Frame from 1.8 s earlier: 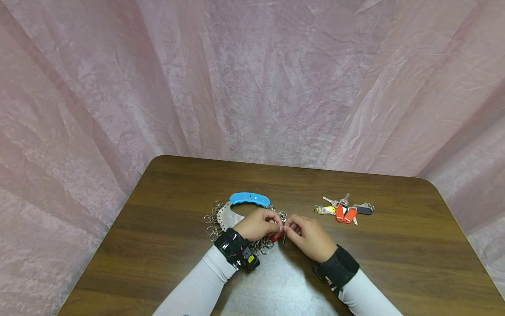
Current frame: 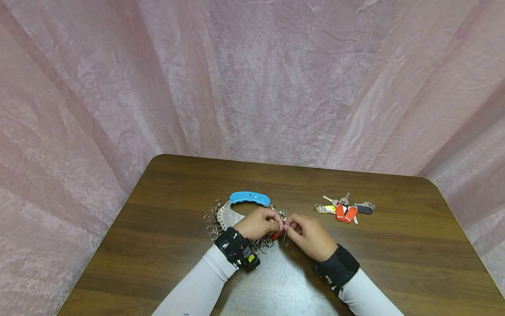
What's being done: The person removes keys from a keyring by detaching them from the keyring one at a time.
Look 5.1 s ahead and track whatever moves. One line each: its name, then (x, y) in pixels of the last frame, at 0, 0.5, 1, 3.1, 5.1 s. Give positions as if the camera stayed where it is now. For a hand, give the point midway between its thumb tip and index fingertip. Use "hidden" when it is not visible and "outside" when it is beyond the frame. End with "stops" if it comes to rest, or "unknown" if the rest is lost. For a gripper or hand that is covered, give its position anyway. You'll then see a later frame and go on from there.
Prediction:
key with red tag: (278, 235) (280, 234) (281, 234) hidden (339, 213)

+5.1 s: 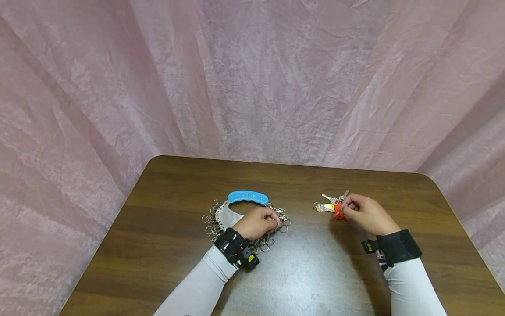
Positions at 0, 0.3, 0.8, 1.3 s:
key with red tag: (338, 212) (333, 215) (323, 220) (319, 222)
right hand: (340, 209) (334, 211) (325, 214) (320, 215)

